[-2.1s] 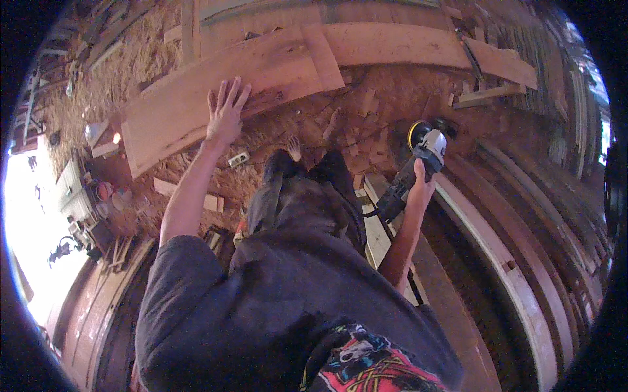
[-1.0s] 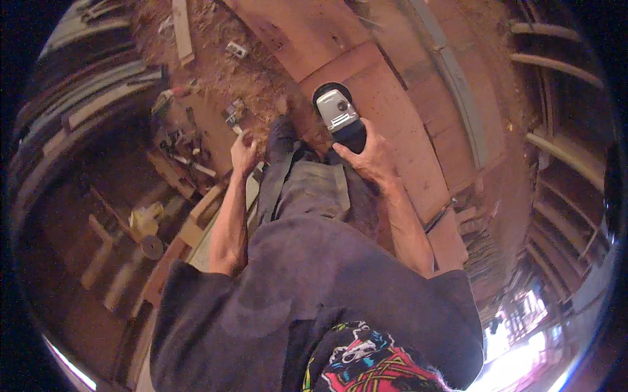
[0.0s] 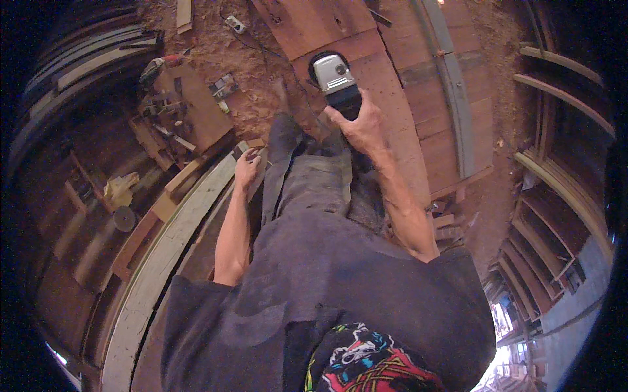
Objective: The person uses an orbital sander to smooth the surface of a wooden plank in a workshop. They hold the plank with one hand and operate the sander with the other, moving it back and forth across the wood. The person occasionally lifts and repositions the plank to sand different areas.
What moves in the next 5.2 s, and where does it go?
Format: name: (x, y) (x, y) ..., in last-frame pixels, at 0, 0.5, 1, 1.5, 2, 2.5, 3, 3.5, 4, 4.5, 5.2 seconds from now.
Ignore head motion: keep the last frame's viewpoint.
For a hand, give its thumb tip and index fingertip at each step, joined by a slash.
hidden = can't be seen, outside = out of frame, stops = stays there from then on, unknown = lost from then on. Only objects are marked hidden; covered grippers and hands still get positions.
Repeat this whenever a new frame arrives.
angle grinder with yellow sanding disc: (342, 97) (364, 91) (319, 110) (337, 105) (321, 106) (375, 88) (362, 97) (338, 102) (316, 105) (341, 97) (322, 103)
left hand: (261, 157)/(254, 149) (247, 163)/(242, 155) (253, 162)/(246, 154) (250, 160)/(245, 151) (252, 158)/(247, 149) (258, 159)/(253, 151) (257, 157)/(253, 148) (258, 161)/(253, 154) (260, 162)/(255, 153) stops
right hand: (327, 110)/(352, 93) (345, 96)/(368, 91) (307, 123)/(328, 106) (323, 116)/(345, 103) (311, 119)/(333, 102) (355, 95)/(375, 90) (345, 108)/(364, 94) (324, 115)/(346, 97) (304, 121)/(326, 99) (324, 110)/(348, 94) (312, 117)/(336, 97)

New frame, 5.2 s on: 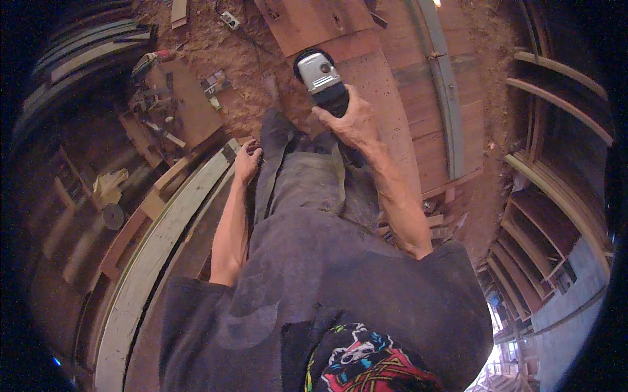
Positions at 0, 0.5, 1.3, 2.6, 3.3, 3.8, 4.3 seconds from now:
angle grinder with yellow sanding disc: (329, 94) (355, 82) (333, 95) (442, 141) (448, 141) (465, 155) (473, 154)
wide knotted wooden plank with stepped end: (309, 18) (309, 18) (309, 18) outside outside outside hidden
left hand: (260, 150)/(255, 140) (261, 152)/(256, 143) (257, 149)/(252, 141) (228, 69)/(204, 49) (267, 52)/(242, 35) (250, 35)/(255, 39) outside
right hand: (318, 109)/(343, 89) (339, 93)/(361, 81) (322, 107)/(345, 90) (451, 128)/(447, 126) (456, 132)/(452, 127) (474, 146)/(467, 143) (484, 142)/(472, 140)

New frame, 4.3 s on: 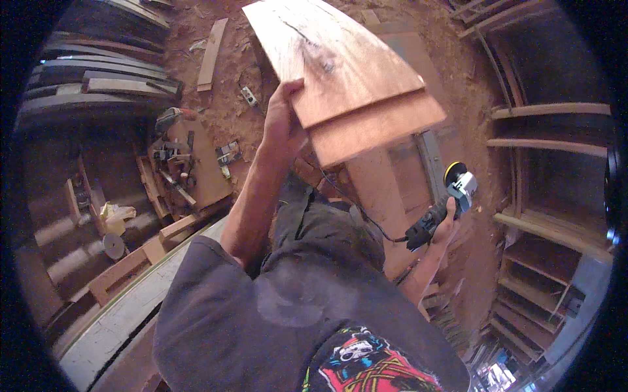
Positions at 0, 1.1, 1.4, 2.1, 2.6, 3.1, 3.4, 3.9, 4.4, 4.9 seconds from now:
angle grinder with yellow sanding disc: (446, 206) (444, 209) (443, 207) (437, 209) (432, 211) (415, 224) (405, 224) (408, 218) (407, 217) (414, 209)
wide knotted wooden plank with stepped end: (334, 61) (336, 5) (345, 7) (327, 64) (320, 56) (316, 57) (332, 42) (342, 18) (347, 26) (357, 28)
left hand: (297, 79)/(317, 76) (374, 4)/(376, 10) (379, 13)/(382, 16) (332, 94)/(321, 94) (326, 72)/(311, 42) (333, 51)/(343, 35) (340, 37)/(347, 27) (324, 15)/outside (328, 16)/outside (388, 18)/(385, 11)
right hand: (453, 196)/(445, 197) (457, 201)/(455, 200) (453, 199)/(452, 198) (445, 200)/(441, 200) (442, 205)/(436, 203) (429, 220)/(422, 223) (424, 219)/(413, 224) (427, 212)/(413, 219) (425, 215)/(410, 218) (426, 206)/(413, 215)

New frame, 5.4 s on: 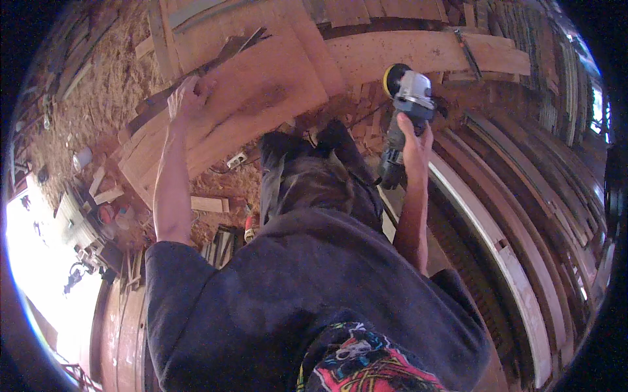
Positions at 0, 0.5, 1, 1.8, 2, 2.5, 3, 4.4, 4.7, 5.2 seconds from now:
angle grinder with yellow sanding disc: (406, 120) (394, 121) (392, 116) (346, 75) (344, 73) (344, 72) (346, 70) (347, 77) (350, 88) (356, 107)
left hand: (211, 83)/(198, 79) (252, 140)/(236, 112) (215, 157)/(211, 130) (235, 89)/(200, 85) (237, 89)/(202, 86) stops
right hand: (402, 115)/(407, 112) (385, 116)/(389, 113) (384, 116)/(388, 112) (331, 74)/(340, 75) (328, 72)/(340, 71) (329, 69)/(338, 72) (329, 68)/(339, 71) (329, 76)/(342, 75) (334, 88)/(352, 81) (340, 109)/(358, 99)

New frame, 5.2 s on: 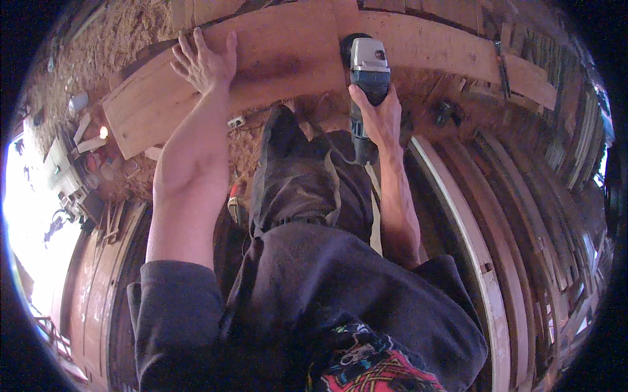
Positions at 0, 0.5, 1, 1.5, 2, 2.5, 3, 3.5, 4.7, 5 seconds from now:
angle grinder with yellow sanding disc: (369, 91) (370, 115) (373, 113) (377, 91) (374, 64) (370, 42) (369, 50) (369, 64) (370, 81) (369, 87)
right hand: (350, 89)/(374, 83) (352, 116)/(373, 109) (355, 113)/(374, 107) (360, 91)/(379, 87) (354, 62)/(373, 65) (351, 36)/(365, 41) (349, 44)/(360, 48) (348, 60)/(370, 62) (351, 77)/(372, 78) (349, 84)/(371, 83)

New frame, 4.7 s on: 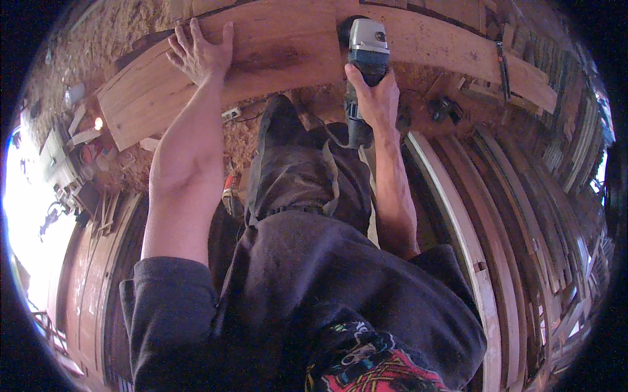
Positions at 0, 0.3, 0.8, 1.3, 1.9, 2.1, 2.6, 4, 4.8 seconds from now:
angle grinder with yellow sanding disc: (367, 73) (365, 79) (366, 91) (363, 103) (373, 111) (376, 104) (367, 82) (364, 31) (414, 62)
right hand: (347, 69)/(369, 71) (345, 75)/(368, 75) (345, 88)/(369, 87) (344, 102)/(370, 97) (355, 107)/(375, 106) (357, 102)/(376, 99) (354, 76)/(371, 74) (346, 23)/(357, 28) (421, 37)/(422, 40)

